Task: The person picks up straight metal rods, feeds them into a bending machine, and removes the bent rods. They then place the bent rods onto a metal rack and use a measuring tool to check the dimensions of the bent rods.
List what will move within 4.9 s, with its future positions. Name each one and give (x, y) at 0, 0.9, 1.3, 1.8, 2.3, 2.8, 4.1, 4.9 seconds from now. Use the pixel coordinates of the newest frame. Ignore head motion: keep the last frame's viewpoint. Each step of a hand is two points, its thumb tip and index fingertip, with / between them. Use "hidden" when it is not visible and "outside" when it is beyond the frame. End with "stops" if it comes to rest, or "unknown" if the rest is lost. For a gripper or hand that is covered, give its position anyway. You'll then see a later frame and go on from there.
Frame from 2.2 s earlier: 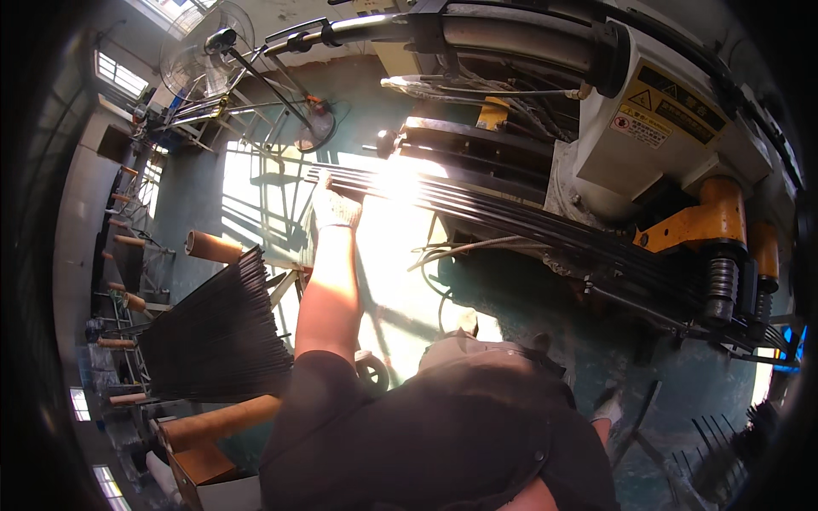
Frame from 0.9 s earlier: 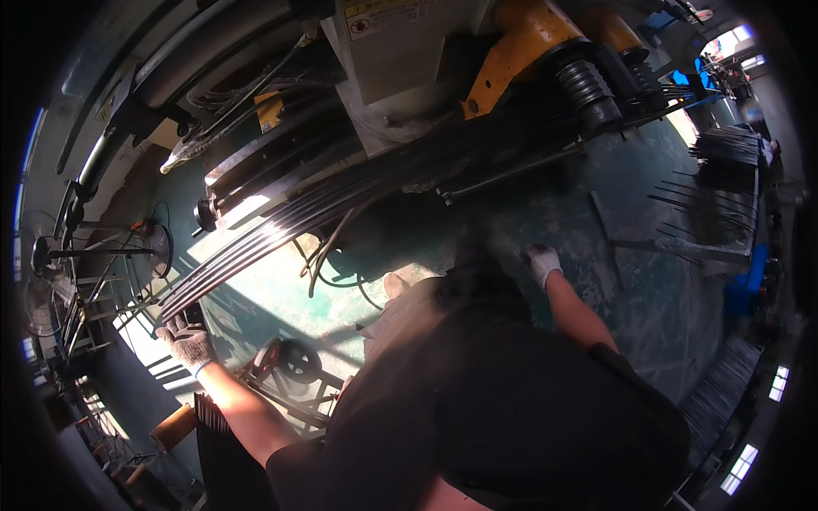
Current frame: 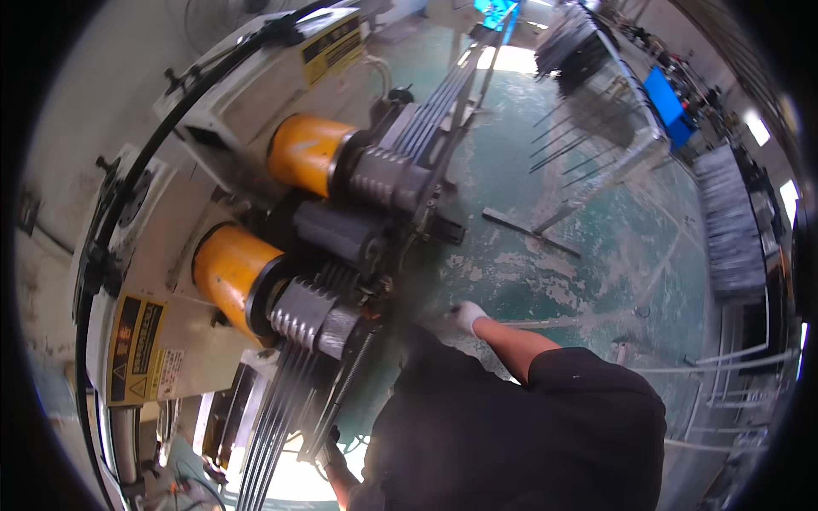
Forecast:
bundle of dark metal rods: (343, 278) (343, 278) (343, 278) (334, 280) (323, 260) (329, 236) (326, 234) (330, 278)
left hand: (319, 418)/(324, 417) (311, 431)/(309, 422) (260, 466)/(254, 456) unknown
right hand: (444, 316)/(449, 312) (454, 327)/(457, 323) (453, 327)/(455, 322) (404, 247)/(395, 238) (354, 207)/(348, 203) (345, 200)/(345, 185) (350, 203)/(348, 191) (345, 225)/(340, 225)

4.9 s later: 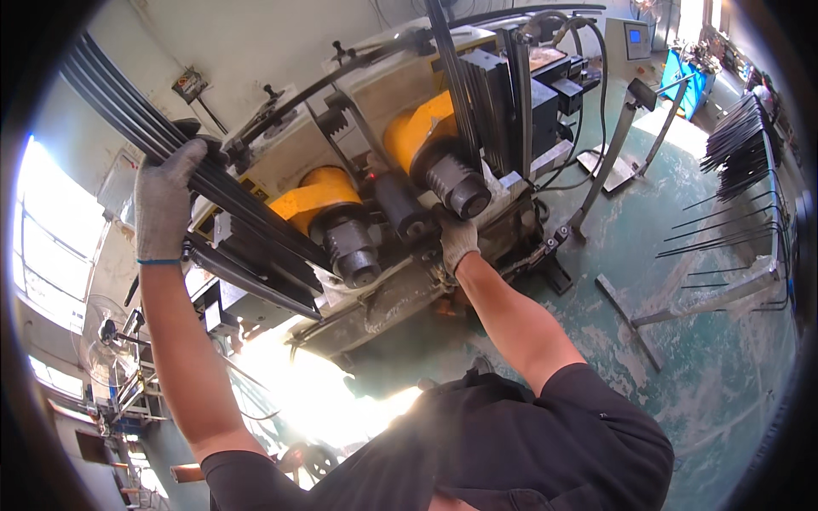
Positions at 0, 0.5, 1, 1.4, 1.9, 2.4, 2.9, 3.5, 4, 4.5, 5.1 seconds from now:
bundle of dark metal rods: (415, 249) (418, 249) (553, 349) (688, 399) (758, 343) (768, 259) (769, 209) (769, 168) (779, 179) (773, 179) hidden
single U-shaped metal rod: hidden hidden hidden hidden hidden hidden hidden hidden hidden (780, 248) (790, 276)
left hand: (195, 142)/(198, 131) (192, 141)/(198, 134) (243, 325)/(237, 292) (585, 372)/(583, 355) (674, 356)/(673, 351) (715, 353)/(718, 348) (740, 312)/(736, 309) (756, 271)/(751, 272) (781, 200)/(776, 203) (773, 194)/(771, 194) unknown
right hand: (436, 209)/(434, 208) (432, 220)/(432, 214) (551, 313)/(551, 307) (726, 368)/(721, 367) (788, 307)/(788, 303) (773, 241)/(773, 238) (772, 188)/(769, 186) (771, 163)/(770, 157) (773, 175)/(771, 172) (767, 181)/(763, 181) (781, 273)/(781, 293)

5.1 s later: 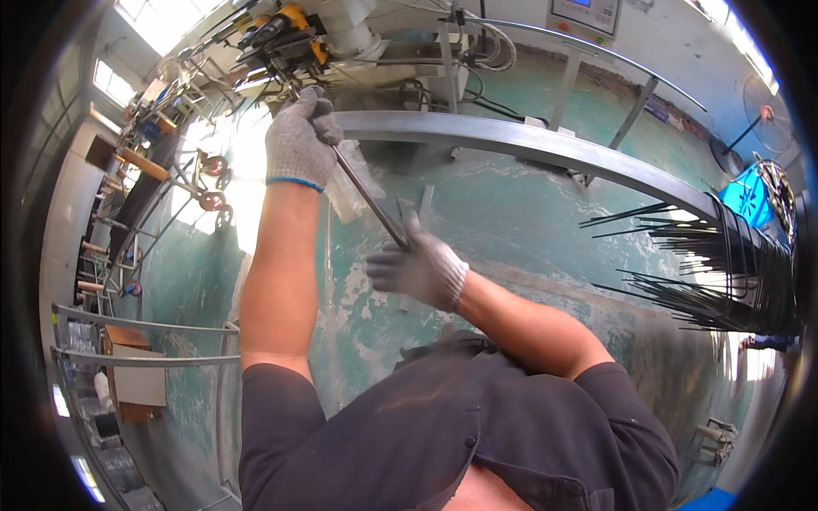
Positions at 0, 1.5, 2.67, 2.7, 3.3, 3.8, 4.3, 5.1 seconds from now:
single U-shaped metal rod: (364, 194) (372, 229) (557, 133) (557, 134) (525, 112) (550, 101) (564, 111) (567, 110)
left hand: (305, 86)/(317, 91) (236, 246)/(236, 238) (468, 98)/(469, 94) (468, 98)/(470, 94) (459, 82)/(460, 76) (458, 73)/(463, 69) (464, 79)/(465, 75) (468, 85)/(465, 78)
right hand: (406, 217)/(385, 249) (453, 146)/(451, 140) (638, 133)/(642, 135) (639, 133)/(643, 135) (646, 127)/(646, 111) (648, 116)/(653, 98) (649, 114)/(645, 109) (650, 111)/(641, 112)

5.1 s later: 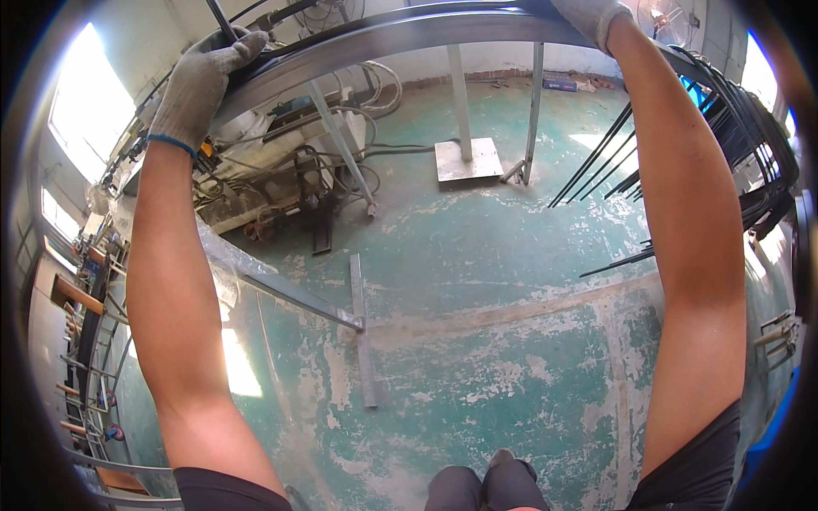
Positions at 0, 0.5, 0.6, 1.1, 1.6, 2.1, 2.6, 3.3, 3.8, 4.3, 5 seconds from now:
single U-shaped metal rod: (409, 11) (409, 11) (415, 9) (409, 11) (408, 12) (410, 13) (396, 23) hidden (162, 29) (340, 36) (408, 29)
right hand: outside outside outside outside outside outside outside (221, 26)/outside outside outside outside

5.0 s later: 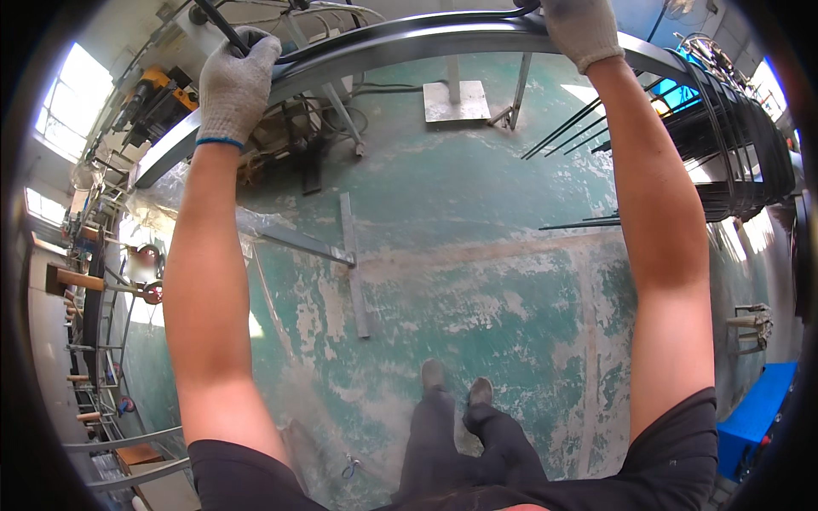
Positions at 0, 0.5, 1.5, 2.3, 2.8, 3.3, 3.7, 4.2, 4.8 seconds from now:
single U-shaped metal rod: (403, 26) (386, 22) (390, 6) (398, 7) (411, 34) (437, 128) (454, 13) (458, 11) (440, 17)
left hand: (272, 40)/(272, 47) (264, 34)/(264, 38) (266, 28)/(266, 32) (266, 32)/(266, 40) (273, 47)/(273, 57) (236, 111)/(240, 110) outside outside outside
right hand: outside outside outside outside outside (647, 93)/(645, 84) outside outside outside

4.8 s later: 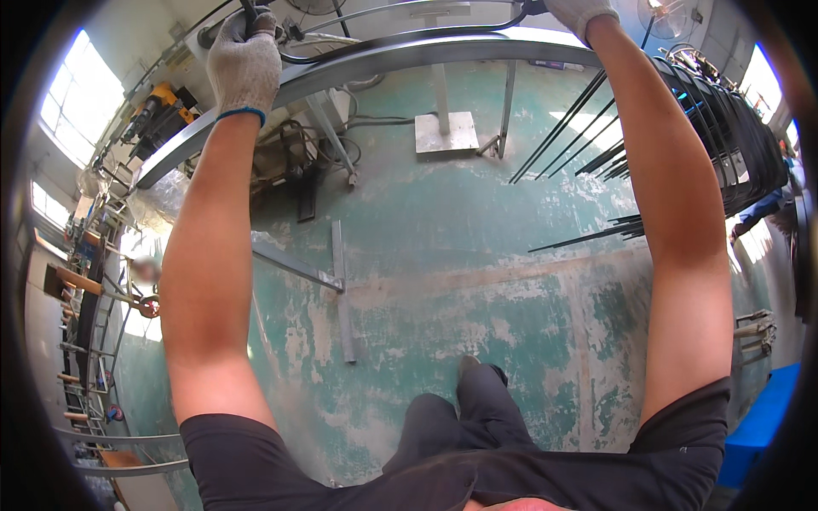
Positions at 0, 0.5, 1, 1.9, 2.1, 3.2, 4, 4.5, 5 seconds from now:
single U-shaped metal rod: (403, 37) (417, 22) (406, 17) (417, 22) (406, 37) (244, 162) (177, 147) (179, 106) (178, 103)
left hand: (267, 13)/(267, 16) (275, 15)/(282, 15) (260, 20)/(272, 18) (281, 13)/(296, 13) (277, 26)/(290, 27) (286, 166)/(290, 153) (170, 253)/(195, 191) (189, 265)/(209, 217) (170, 248)/(190, 212)
right hand: outside outside outside outside outside (396, 151)/(426, 122) (270, 39)/(288, 43) outside outside

